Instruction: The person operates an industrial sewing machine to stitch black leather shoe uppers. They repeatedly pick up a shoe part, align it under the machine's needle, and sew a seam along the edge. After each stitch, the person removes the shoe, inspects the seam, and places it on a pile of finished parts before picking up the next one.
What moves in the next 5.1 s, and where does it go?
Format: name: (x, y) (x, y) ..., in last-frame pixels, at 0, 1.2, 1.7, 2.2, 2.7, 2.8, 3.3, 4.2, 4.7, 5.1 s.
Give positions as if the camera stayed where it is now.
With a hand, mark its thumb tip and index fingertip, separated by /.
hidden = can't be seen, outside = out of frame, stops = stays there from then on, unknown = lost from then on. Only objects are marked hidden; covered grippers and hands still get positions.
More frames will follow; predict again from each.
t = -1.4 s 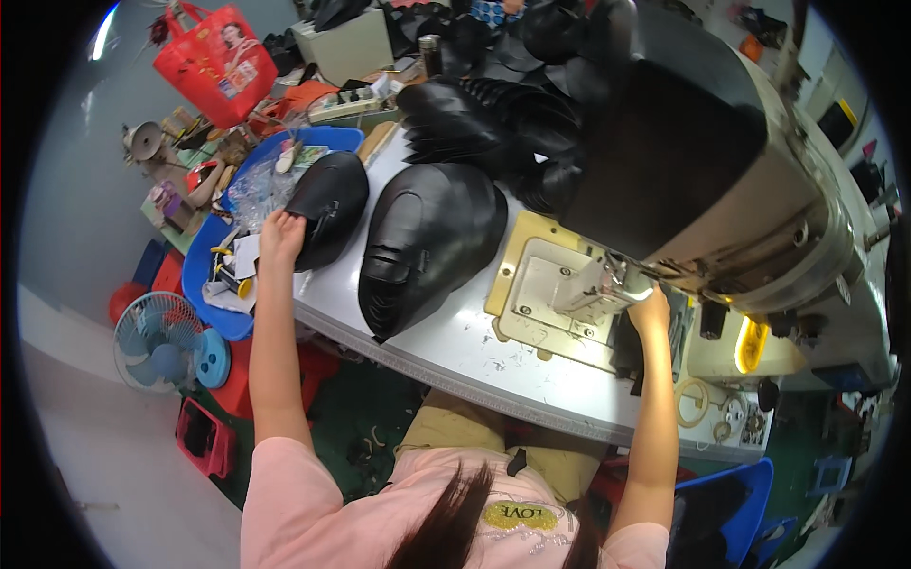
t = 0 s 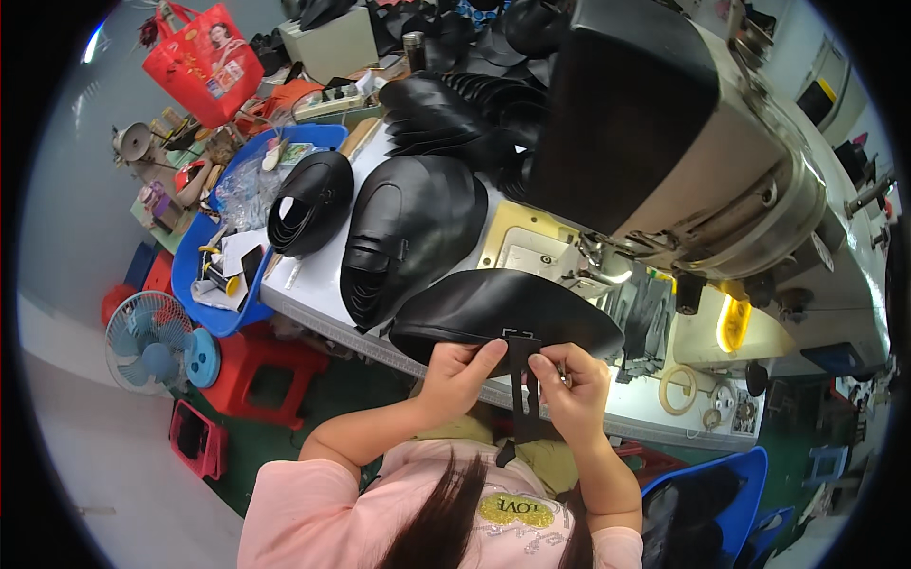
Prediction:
black leather shoe upper: (505, 310) (544, 312) (562, 327) (550, 333) (545, 323) (547, 322) hidden hidden hidden hidden
black leather strap: (524, 384) (499, 355) (513, 326) (521, 286) hidden hidden hidden hidden hidden hidden
metal thread snips: (565, 374) (607, 326) (631, 313) (633, 312) (635, 309) (635, 308) (628, 342) hidden hidden (751, 416)
left hand: (492, 338)/(511, 346) (538, 335)/(544, 321) (557, 304)/(559, 297) (574, 274)/(576, 263) unknown
right hand: (535, 361)/(539, 364) (552, 343)/(564, 315) (588, 312)/(589, 309) (599, 303)/(613, 297) (608, 290)/(619, 293) (606, 290)/(619, 291) (634, 331)/(631, 332) (832, 388)/(842, 384) (816, 399)/(822, 391) (751, 396)/(747, 388)

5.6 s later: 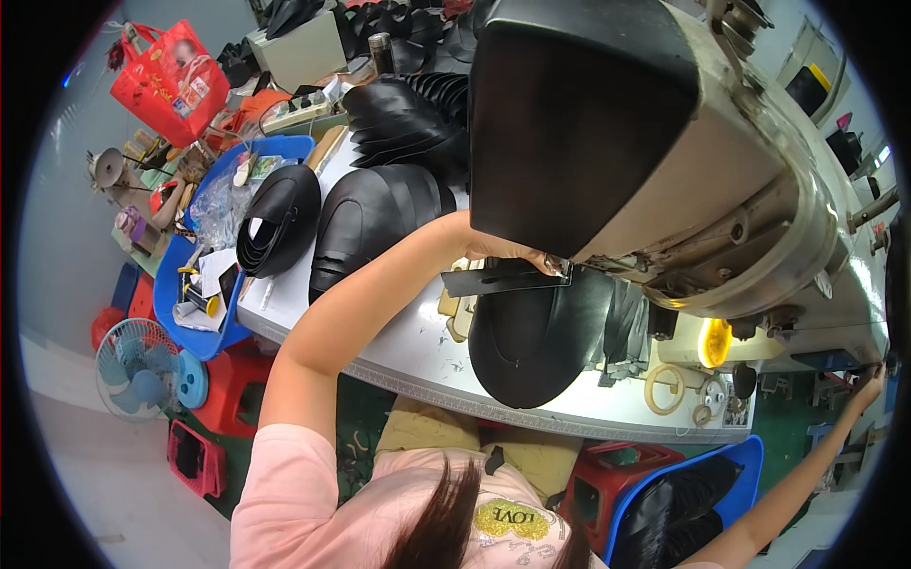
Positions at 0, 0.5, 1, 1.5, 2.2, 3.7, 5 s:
black leather shoe upper: (532, 330) (530, 332) (530, 331) (540, 321) (479, 341) (475, 328) (505, 341)
black leather strap: (503, 279) (501, 280) (499, 279) (500, 271) (449, 264) (466, 387) (486, 386)
metal thread snips: hidden hidden hidden (748, 420) (519, 403) (552, 413) hidden
left hand: (552, 271)/(568, 256) (547, 269)/(561, 256) (546, 275)/(559, 261) (556, 244)/(566, 228) (464, 355)/(468, 348) (428, 365)/(460, 347) (447, 359)/(489, 353)
right hand: (880, 359)/(879, 353) (848, 382)/(849, 377) (806, 378)/(802, 373) (751, 393)/(745, 384) (511, 412)/(515, 400) (523, 402)/(527, 404) (531, 393)/(538, 351)

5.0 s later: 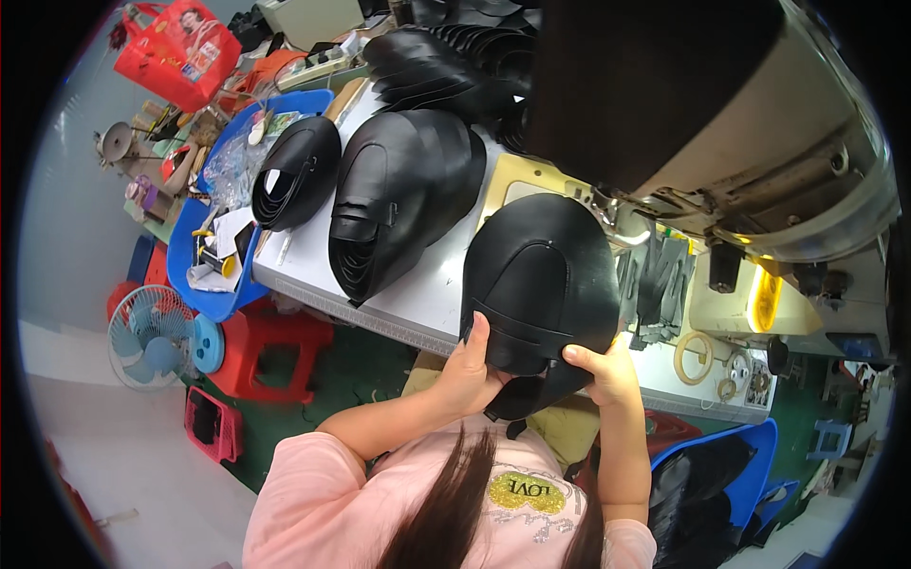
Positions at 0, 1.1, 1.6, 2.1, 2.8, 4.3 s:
black leather shoe upper: (539, 294) (559, 304) (558, 308) (539, 293) (594, 281) (590, 271)
black leather strap: (518, 343) (539, 340) (543, 344) (533, 326) hidden hidden
metal thread snips: hidden (617, 325) (618, 326) (607, 312) (642, 287) hidden
left hand: (478, 311)/(521, 307) (524, 357)/(539, 344) (523, 356)/(538, 349) (518, 342)/(536, 331) (568, 245)/(583, 235) (568, 211)/(575, 211)
right hand: (566, 352)/(572, 308) (563, 343)/(567, 309) (565, 347)/(566, 312) (556, 328)/(554, 296) (615, 283)/(641, 289) unknown

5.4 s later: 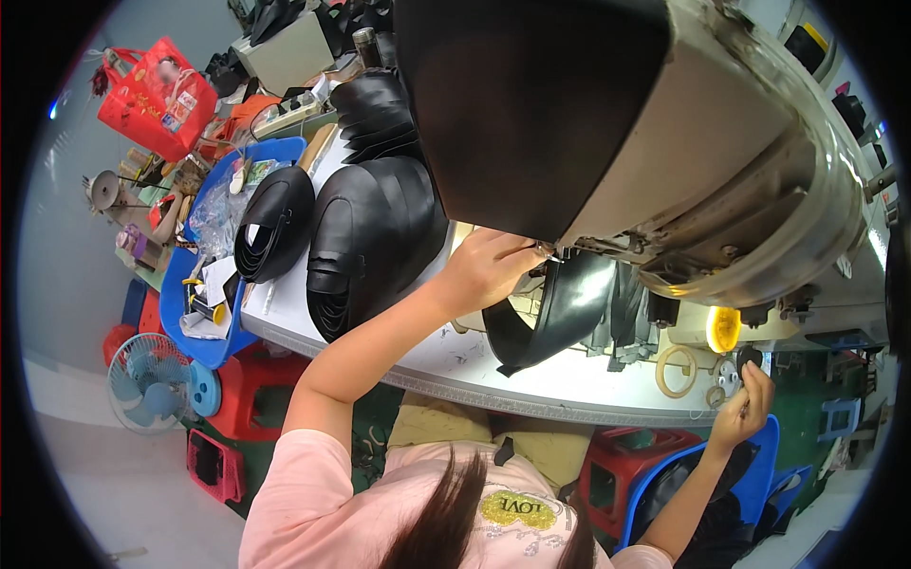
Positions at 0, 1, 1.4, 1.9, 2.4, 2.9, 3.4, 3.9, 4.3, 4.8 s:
black leather shoe upper: (561, 306) (556, 309) (558, 309) (449, 357) (347, 370) (355, 254) (334, 270) (346, 243) (335, 248) (335, 248)
black leather shoe upper: (276, 222) (276, 222) (276, 222) (276, 222) (276, 222) (276, 222) (276, 222) (276, 222) (280, 218) (258, 213)
metal thread snips: (746, 407) hidden hidden (522, 341) (574, 354) (647, 542) (678, 540) (614, 416) (629, 331) (581, 302)
left hand: (528, 261)/(537, 257) (534, 267)/(544, 260) (522, 260)/(536, 253) (454, 335)/(457, 318) (361, 338)/(355, 317) (336, 272)/(333, 276) (367, 350)/(344, 308) (371, 312)/(361, 279) (242, 224)/(251, 222) (217, 233)/(223, 224)
right hand: (750, 385)/(746, 369) (883, 349)/(881, 346) (811, 375)/(810, 366) (511, 349)/(535, 333) (546, 360)/(560, 343) outside outside (590, 412)/(556, 413) (611, 320)/(608, 321) (573, 311)/(592, 312)

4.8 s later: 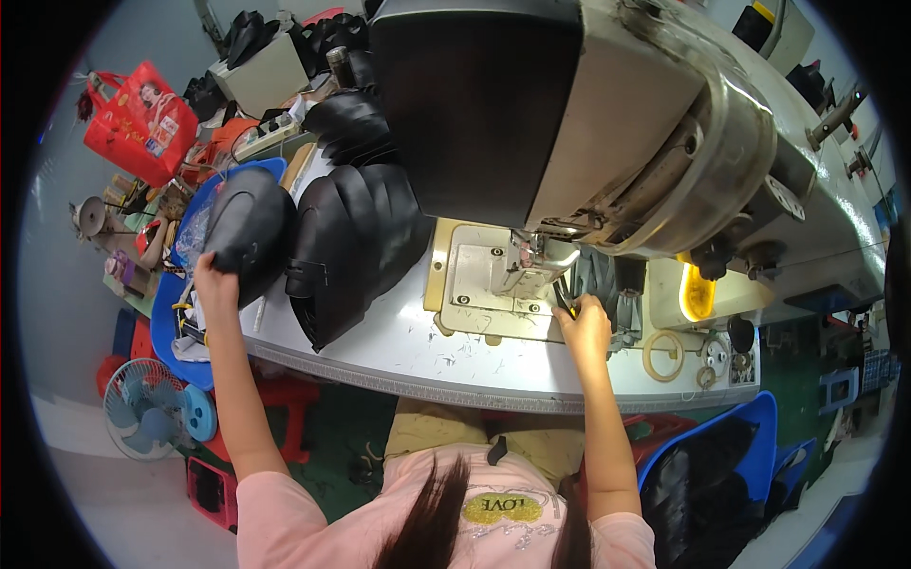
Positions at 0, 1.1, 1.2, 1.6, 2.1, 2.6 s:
black leather shoe upper: (248, 230) (495, 319) (495, 319) (501, 331) (489, 318) (495, 315)
black leather strap: (581, 284) (504, 380) (503, 381) (494, 378) (486, 350) (476, 337)
metal thread snips: (565, 299) (560, 363) (560, 364) (616, 342) (571, 322) (562, 310)
left hand: (209, 251)/(214, 242) (510, 355)/(512, 371) (511, 356)/(513, 370) (508, 358)/(512, 355) (497, 342)/(499, 335) (490, 339)/(488, 325)
right hand: (558, 308)/(577, 307) (534, 356)/(540, 361) (533, 356)/(540, 360) (572, 350)/(596, 331) (519, 355)/(532, 317) (511, 349)/(515, 304)

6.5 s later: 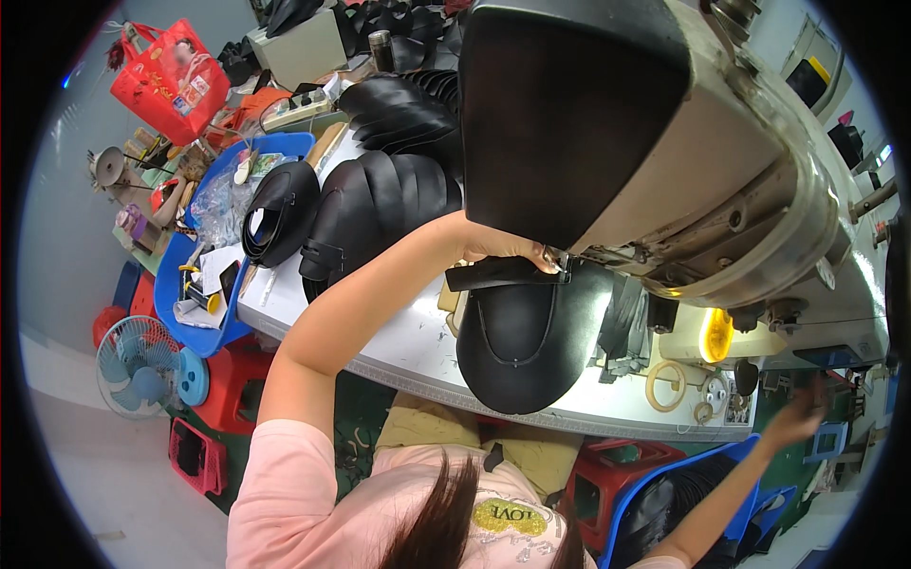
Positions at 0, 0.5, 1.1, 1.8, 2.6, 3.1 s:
black leather shoe upper: hidden (525, 332) (539, 323) (472, 345) (472, 335) (470, 318)
black leather strap: hidden (504, 271) (498, 278) (413, 282) (446, 395) (456, 382)
metal thread snips: hidden hidden hidden (511, 396) (631, 390) (542, 395)
right hand: (810, 386)/(813, 378) (880, 361)/(879, 359) (833, 397)/(832, 386) (506, 404)/(518, 388) (599, 359)/(598, 355) (505, 389)/(516, 393)

